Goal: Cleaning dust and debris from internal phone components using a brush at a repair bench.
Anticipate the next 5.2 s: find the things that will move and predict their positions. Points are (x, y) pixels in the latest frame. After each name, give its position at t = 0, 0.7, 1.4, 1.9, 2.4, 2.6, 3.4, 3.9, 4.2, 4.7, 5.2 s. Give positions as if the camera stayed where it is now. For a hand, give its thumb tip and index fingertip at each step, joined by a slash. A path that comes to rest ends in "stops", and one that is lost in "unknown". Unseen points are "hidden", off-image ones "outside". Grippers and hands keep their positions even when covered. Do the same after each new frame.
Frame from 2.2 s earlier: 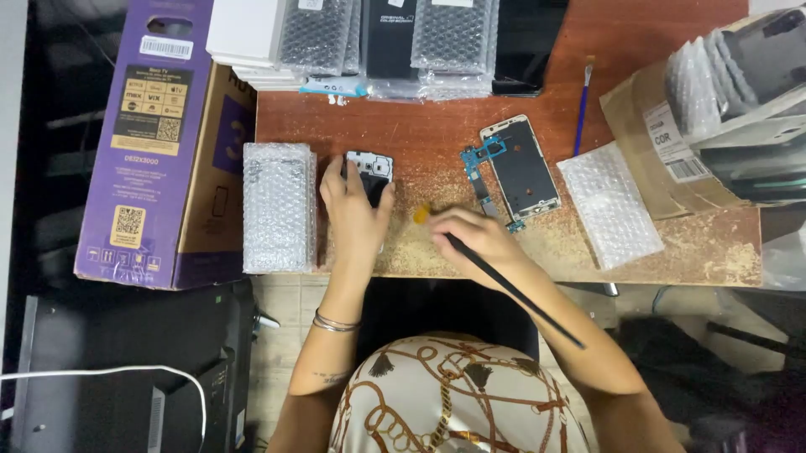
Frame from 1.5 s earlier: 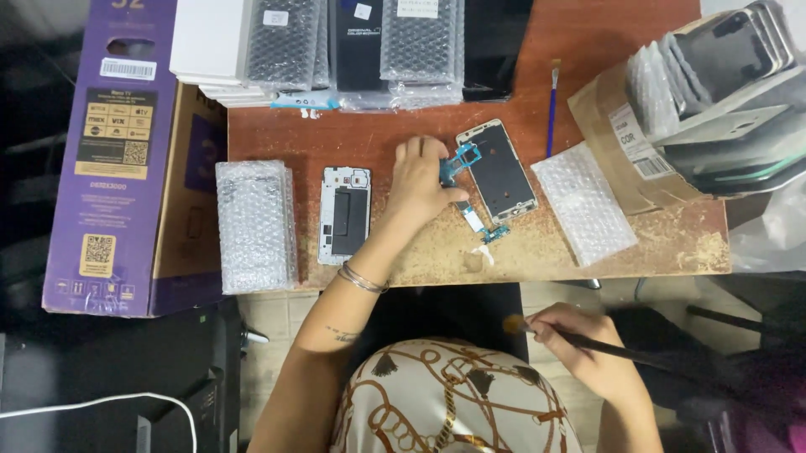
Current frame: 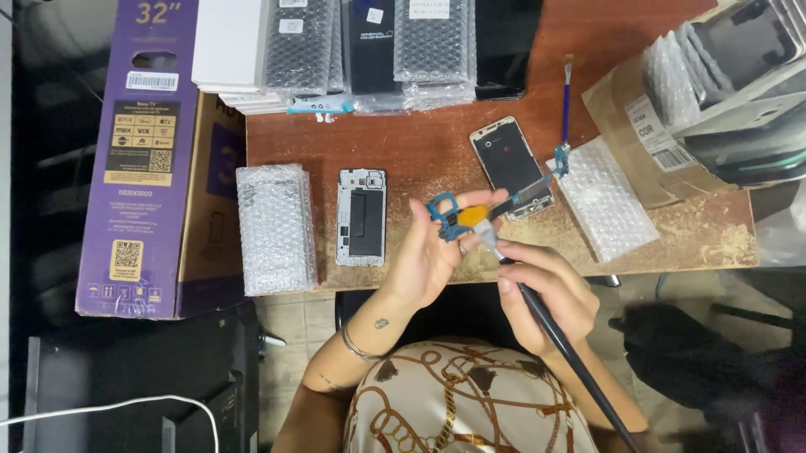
long black brush with orange bristles: (549, 327) (522, 346) (606, 341) (622, 331) (559, 322) (568, 320) (487, 391) (562, 325) (577, 355) (625, 335) (637, 338)
blue phone circuit board: (495, 209) (503, 217) (457, 225) (454, 226) (443, 226) (449, 225) (444, 235) (449, 236) (448, 242) (437, 257) (431, 259)
left hand: (410, 198)/(490, 190) (432, 207)/(496, 195) (424, 231)/(438, 216) (416, 233)/(431, 219) (419, 218)/(423, 173) (428, 226)/(429, 188) (468, 247)/(462, 217) (451, 262)/(452, 234) (460, 262)/(450, 240) (444, 276)/(428, 258) (432, 282)/(413, 263)
right hand: (505, 274)/(499, 271) (487, 286)/(483, 287) (574, 270)/(571, 262) (591, 243)/(587, 243) (521, 252)/(521, 255) (529, 250)/(526, 254) (514, 331)/(484, 341) (576, 287)/(540, 301) (583, 292)/(545, 307) (591, 282)/(555, 293) (606, 274)/(570, 285)

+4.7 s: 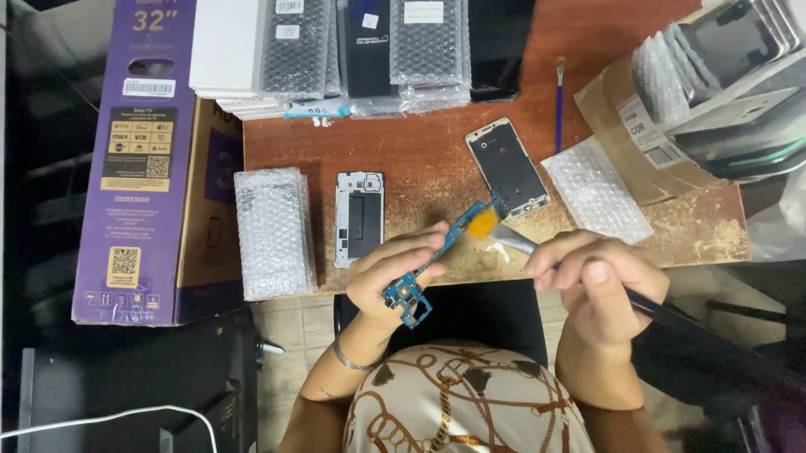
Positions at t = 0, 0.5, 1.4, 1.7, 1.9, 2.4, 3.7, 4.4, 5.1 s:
long black brush with orange bristles: (636, 303) (648, 307) (530, 175) (466, 192) (447, 204) (436, 204) (418, 195) stops
blue phone circuit board: (442, 247) (436, 248) (290, 237) (306, 239) (330, 235) (359, 237) (458, 202) (407, 218) (400, 226)
silver and black phone screen assembly: (359, 219) (359, 219) (359, 219) (359, 219) (359, 219) (359, 219) (385, 233) (423, 212) (414, 213)
left hand: (447, 269)/(432, 251) (435, 275)/(417, 255) (272, 246)/(241, 215) (285, 243)/(264, 206) (315, 241)/(298, 198) (352, 245)/(339, 201) (376, 225)/(334, 185) (387, 202)/(387, 178) (389, 204)/(397, 191)
right hand: (594, 268)/(558, 282) (608, 260)/(572, 274) (486, 226)/(490, 214) (482, 237)/(487, 221) (473, 244)/(480, 231) (459, 223)/(456, 209) (450, 260)/(469, 229) (418, 265)/(424, 237) (417, 261)/(416, 239)

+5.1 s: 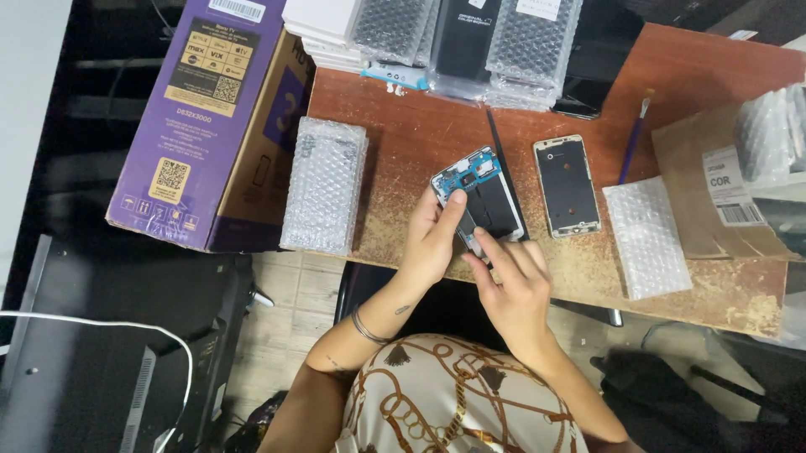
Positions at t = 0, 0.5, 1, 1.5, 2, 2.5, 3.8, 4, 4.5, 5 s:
blue phone circuit board: (461, 214) (458, 211) (439, 203) (464, 197) (462, 197) (462, 206) (489, 254) (487, 257) (415, 197) (416, 189)
silver and black phone screen assembly: (480, 205) (479, 206) (464, 190) (483, 184) (485, 184) (482, 191) (513, 257) (510, 260) (429, 202) (429, 198)
left hand: (458, 190)/(467, 179) (455, 187)/(468, 183) (426, 166)/(437, 154) (458, 175)/(461, 161) (477, 213)/(469, 190) (459, 199)/(469, 195) (495, 253)/(491, 260) (496, 256)/(481, 265) (424, 191)/(415, 188) (427, 199)/(401, 176)
right hand: (466, 253)/(475, 231) (463, 251)/(470, 231) (484, 252)/(535, 216) (497, 244)/(507, 253) (514, 244)/(505, 250) (507, 248)/(502, 259) (522, 236)/(530, 198) (513, 230)/(526, 201) (554, 216)/(605, 184) (548, 218)/(591, 196)

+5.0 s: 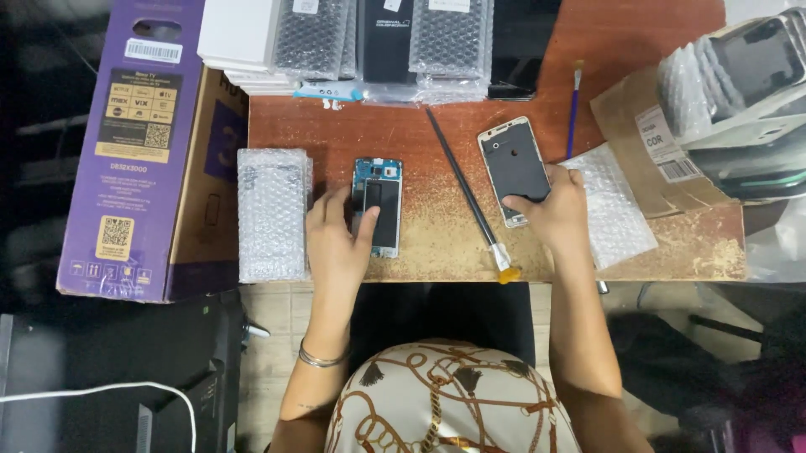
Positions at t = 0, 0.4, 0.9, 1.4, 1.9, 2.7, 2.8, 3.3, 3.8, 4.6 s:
long black brush with orange bristles: (470, 195) (470, 195) (470, 195) (470, 195) (470, 195) (611, 298) (602, 304) (631, 325) (644, 339) (636, 345)
gold-edged phone frame with black panel: (515, 170) (501, 191) (502, 195) (505, 204) (436, 260) (458, 252) (458, 256) (485, 249) (494, 253) (502, 255)
left hand: (375, 208)/(345, 190) (487, 207)/(496, 175) (512, 221)/(510, 178) (508, 247)/(480, 168) (403, 212)/(444, 206) (435, 237)/(468, 195) (436, 241)/(465, 196) (464, 253)/(493, 196) (460, 221)/(519, 190) (476, 222)/(529, 188)
right hand: (504, 203)/(541, 174) (523, 208)/(519, 204) (524, 217)/(518, 204) (538, 216)/(525, 207) (501, 202)/(503, 220) (588, 288)/(569, 264) (568, 279)/(556, 258) (609, 312)/(596, 288) (619, 331)/(599, 308) (608, 336)/(586, 307)

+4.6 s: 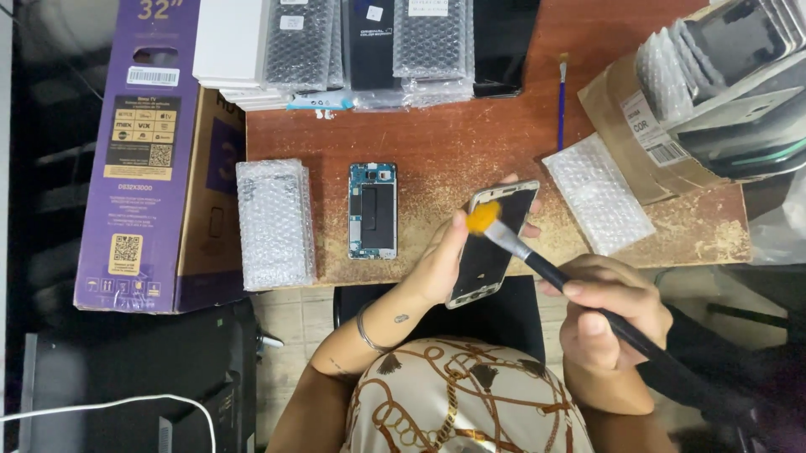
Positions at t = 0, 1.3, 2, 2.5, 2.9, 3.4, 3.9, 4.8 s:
long black brush with orange bristles: (617, 323) (611, 318) (626, 297) (618, 331) (611, 343) (611, 334) (614, 338) (612, 316)
gold-edged phone frame with black panel: (489, 245) (479, 234) (473, 219) (476, 199) (474, 191) (451, 183) (433, 190) (454, 192)
left hand: (461, 215)/(515, 180) (441, 212)/(490, 170) (430, 196)/(479, 156) (428, 167)/(493, 136) (423, 170)/(481, 124) (393, 168)/(469, 123) (374, 197)/(410, 126) (402, 200)/(443, 132)
right hand: (592, 317)/(572, 291) (580, 298)/(557, 283) (594, 275)/(589, 251) (553, 307)/(530, 300) (562, 319)/(534, 309) (588, 314)/(571, 295) (591, 322)/(566, 320) (559, 290)/(535, 289)

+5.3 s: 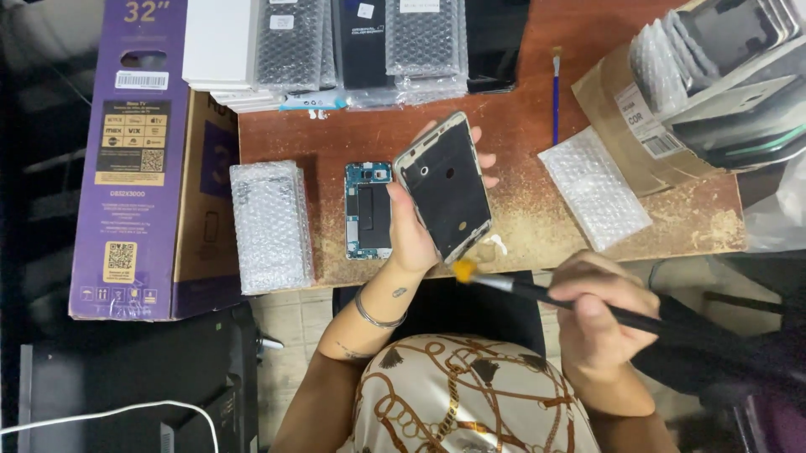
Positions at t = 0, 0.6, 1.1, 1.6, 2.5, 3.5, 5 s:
long black brush with orange bristles: (623, 316) (617, 329) (601, 341) (622, 341) (608, 323) (549, 285) (613, 293)
gold-edged phone frame with black panel: (443, 186) (424, 187) (419, 191) (424, 197) (483, 228) (485, 212) (455, 199)
left hand: (388, 183)/(437, 120) (359, 183)/(422, 126) (350, 187)/(416, 128) (356, 206)/(429, 133) (431, 197)/(512, 182) (484, 185)/(497, 158) (415, 155)/(492, 164)
right hand: (584, 304)/(552, 296) (581, 315)/(547, 312) (562, 325)/(529, 320) (597, 315)/(566, 302) (567, 292)/(535, 273) (535, 288)/(521, 251) (561, 266)/(535, 264)

